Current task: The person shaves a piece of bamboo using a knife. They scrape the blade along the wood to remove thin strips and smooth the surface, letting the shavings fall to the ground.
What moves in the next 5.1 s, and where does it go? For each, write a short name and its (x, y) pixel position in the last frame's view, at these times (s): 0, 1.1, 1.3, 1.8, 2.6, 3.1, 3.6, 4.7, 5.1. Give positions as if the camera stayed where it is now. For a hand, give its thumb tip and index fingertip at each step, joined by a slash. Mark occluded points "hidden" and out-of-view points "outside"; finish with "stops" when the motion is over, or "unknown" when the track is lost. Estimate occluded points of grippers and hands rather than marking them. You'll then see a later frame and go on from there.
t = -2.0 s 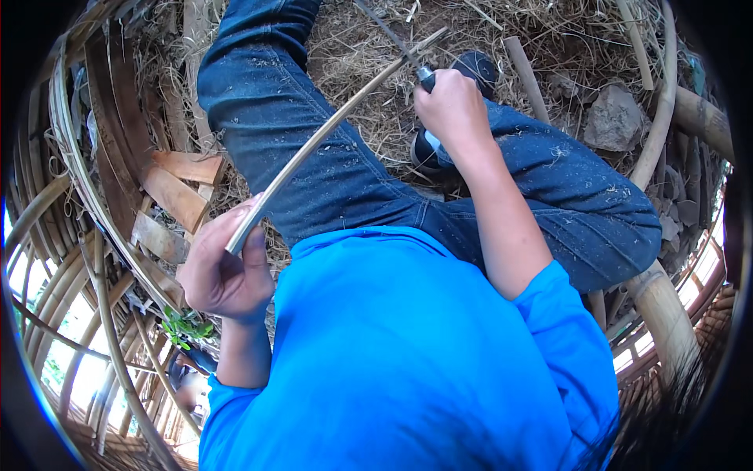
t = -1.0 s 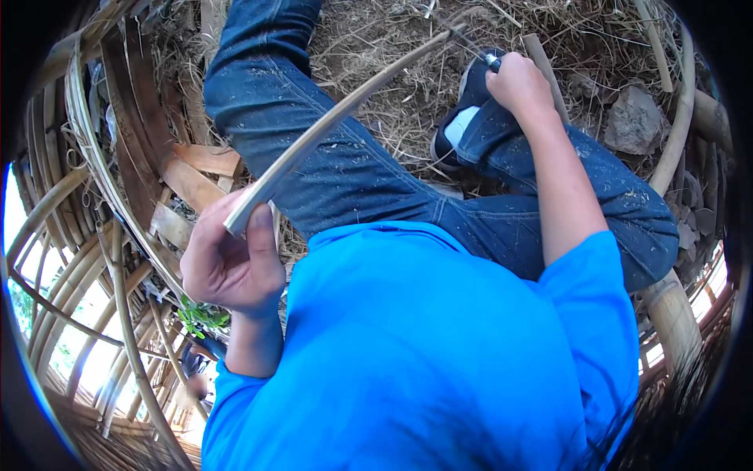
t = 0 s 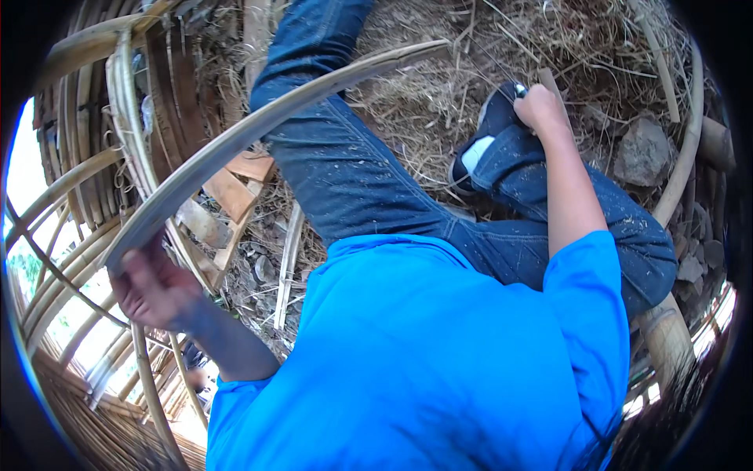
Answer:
flat bamboo strip: (271, 114) (358, 183) (369, 186) (369, 194) (352, 177) (349, 185) (348, 162) (341, 161) (325, 150)
long knife with dark handle: (500, 71) (315, 160) (377, 150) (375, 154) (369, 135) (369, 136) (395, 108) (419, 85) (424, 85)
left hand: (129, 251)/(123, 232) (325, 244)/(303, 246) (338, 255)/(315, 254) (339, 266)/(318, 253) (314, 251)/(291, 249) (307, 253)/(284, 243) (281, 251)/(262, 244) (259, 225)/(260, 223) (242, 212)/(245, 206)
right hand: (527, 95)/(533, 93) (388, 228)/(418, 242) (422, 210)/(439, 223) (432, 221)/(453, 236) (416, 197)/(434, 213) (418, 179)/(425, 182) (428, 143)/(434, 147) (439, 126)/(444, 125) (442, 123)/(449, 123)

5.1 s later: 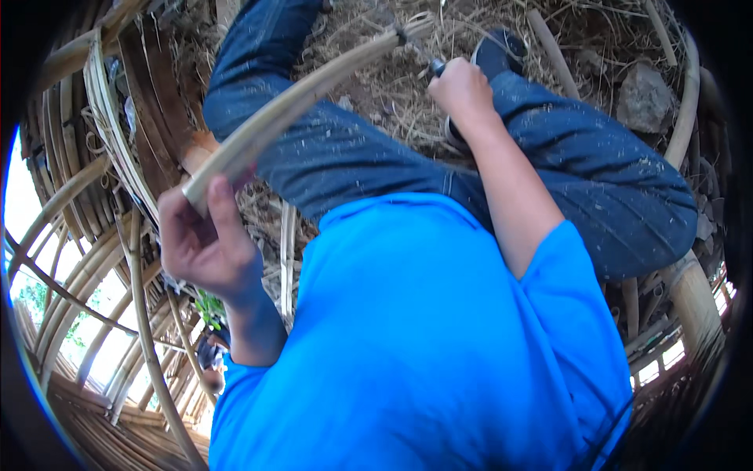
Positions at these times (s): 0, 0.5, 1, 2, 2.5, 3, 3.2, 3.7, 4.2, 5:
flat bamboo strip: (300, 94) (295, 75) (300, 74) (295, 74) (301, 76) (295, 78) (292, 72) (320, 65) (294, 75) (292, 62)
long knife with dark handle: (408, 39) (401, 27) (397, 30) (407, 32) (412, 31) (383, 41) (409, 27) (442, 27) (413, 37) (442, 31)
left hand: (214, 170)/(218, 165) (193, 160)/(199, 155) (195, 150)/(213, 144) (181, 149)/(199, 145) (182, 158)/(201, 151) (181, 155)/(196, 151) (169, 163)/(183, 153) (196, 132)/(214, 139) (163, 143)/(177, 154) (171, 117)/(183, 133)
right hand: (431, 74)/(439, 75) (445, 57)/(447, 55) (441, 61)/(444, 62) (461, 51)/(467, 47) (462, 49)/(467, 50) (454, 52)/(459, 51) (468, 41)/(471, 39) (488, 47)/(491, 45) (456, 56)/(456, 56) (488, 47)/(490, 44)

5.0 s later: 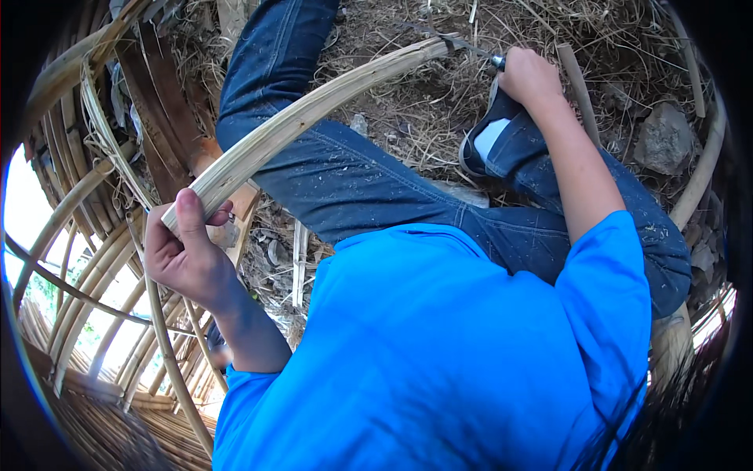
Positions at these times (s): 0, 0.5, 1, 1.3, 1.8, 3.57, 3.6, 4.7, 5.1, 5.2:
flat bamboo strip: (304, 113) (303, 106) (307, 111) (320, 124) (285, 201) (620, 48) (623, 61) (511, 44) outside outside
long knife with dark handle: (465, 47) (387, 27) (384, 46) (391, 58) (454, 57) hidden hidden hidden hidden hidden
left hand: (182, 186)/(197, 198) (190, 189)/(202, 195) (221, 186)/(216, 187) (244, 194)/(239, 187) (202, 240)/(212, 220) (451, 198)/(442, 205) (455, 204)/(444, 211) (377, 217)/(371, 224) (359, 150)/(358, 175) (391, 148)/(393, 166)
right hand: (512, 69)/(514, 64) (450, 65)/(461, 70) (431, 111)/(443, 116) (415, 136)/(433, 143) (452, 134)/(462, 136) unknown

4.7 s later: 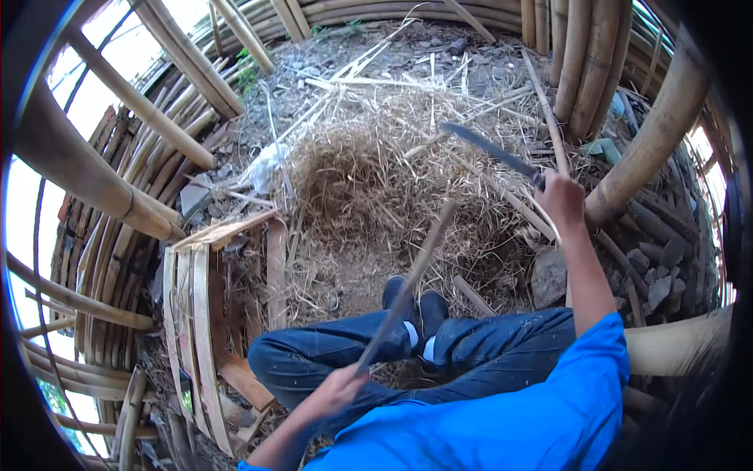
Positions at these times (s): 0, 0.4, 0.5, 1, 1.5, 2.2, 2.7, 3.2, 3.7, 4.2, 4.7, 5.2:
flat bamboo strip: (406, 292) (376, 253) (386, 248) (427, 244) (378, 278) (403, 325) (429, 364) (377, 401) (279, 412) (259, 377) (287, 368) (296, 383)
long knife with dark handle: (500, 154) (511, 198) (511, 196) (510, 178) (519, 203) (547, 221) (534, 304) (546, 303) (369, 239) (335, 275) (309, 338) (295, 367)
left hand: (366, 370)/(364, 377) (359, 334)/(358, 346) (369, 330)/(371, 340) (417, 357)/(415, 343) (384, 380)/(382, 369) (408, 395)/(409, 387) (408, 426)/(398, 409) (315, 450)/(304, 439) (257, 466)/(242, 461) (258, 397)/(250, 395) (286, 374)/(277, 371) (301, 401)/(291, 400)
right hand: (543, 177)/(549, 181) (530, 222)/(535, 229) (523, 222)/(530, 231) (513, 220)/(520, 228) (502, 239)/(507, 254) (515, 272)/(516, 294) (411, 365)/(423, 369) (466, 305)/(455, 304) (342, 278)/(348, 278) (348, 327)/(364, 334) (337, 372)/(346, 379) (324, 396)/(338, 397)

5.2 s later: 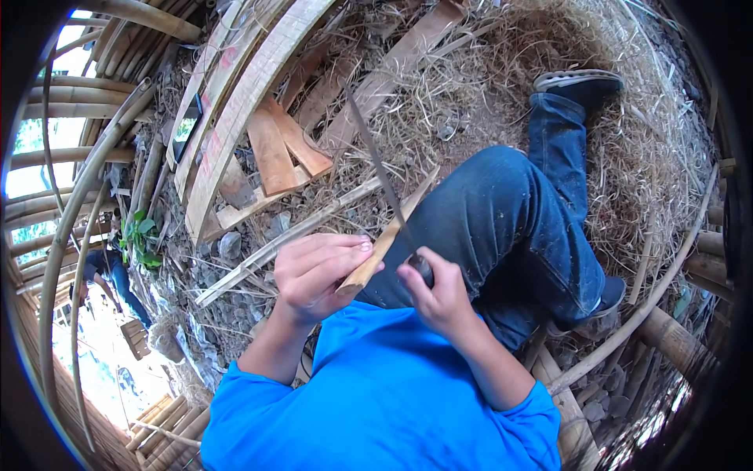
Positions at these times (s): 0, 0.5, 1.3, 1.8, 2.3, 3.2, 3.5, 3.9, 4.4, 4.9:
flat bamboo strip: (394, 227) (337, 225) (488, 246) (502, 235) (524, 239) (511, 248) (510, 250) (506, 251) stops
long knife with dark handle: (388, 188) (348, 243) (597, 230) (460, 202) (436, 242) (493, 221) (499, 216) (499, 219) (564, 220) (554, 200)
left hand: (379, 258)/(365, 249) (308, 264)/(294, 263) (353, 260)/(333, 241) (377, 284)/(374, 273) (433, 299)/(423, 294) (427, 313)/(417, 310) (428, 315)/(415, 309) (421, 315)/(412, 311) stops
right hand: (401, 260)/(410, 269) (358, 280)/(379, 289) (532, 303)/(538, 318) (475, 273)/(485, 276) (474, 296)/(485, 296) (507, 289)/(515, 293) (513, 285)/(523, 290) (518, 283)/(525, 288) (561, 262)/(565, 270) (566, 254)/(573, 259)

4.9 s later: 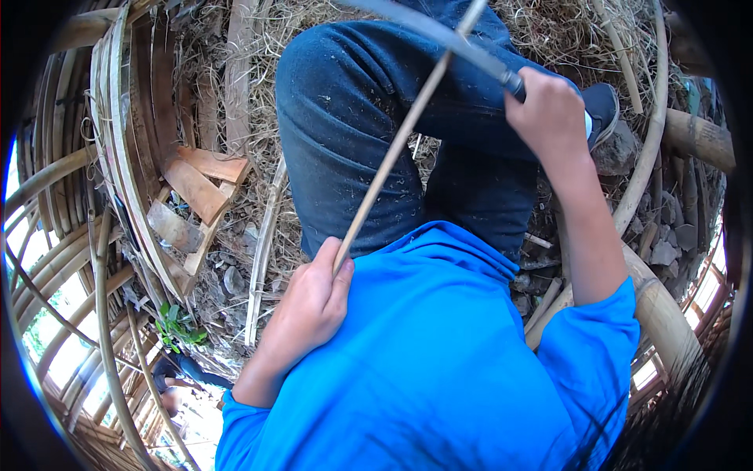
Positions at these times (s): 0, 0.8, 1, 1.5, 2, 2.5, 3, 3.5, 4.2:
flat bamboo strip: (408, 124) (415, 94) (423, 96) (428, 125) (417, 138) (457, 127) (472, 140) (459, 146) (455, 141)
long knife with dark handle: (447, 38) (551, 28) (546, 19) (508, 50) (412, 72) (422, 129) (481, 157) (458, 107) (495, 89)
left hand: (349, 258)/(342, 260) (336, 248)/(331, 249) (346, 232)/(342, 234) (344, 230)/(356, 171) (320, 243)/(325, 199) (375, 249)/(380, 212) (394, 256)/(408, 227) (391, 263)/(396, 231) (381, 302)/(370, 257)
right hand: (509, 87)/(524, 87) (560, 61)/(562, 69) (521, 62)/(531, 86) (442, 92)/(447, 112) (431, 210)/(464, 230) (467, 228)/(490, 247) (486, 203)/(506, 229) (477, 209)/(493, 232) (504, 178)/(511, 195)

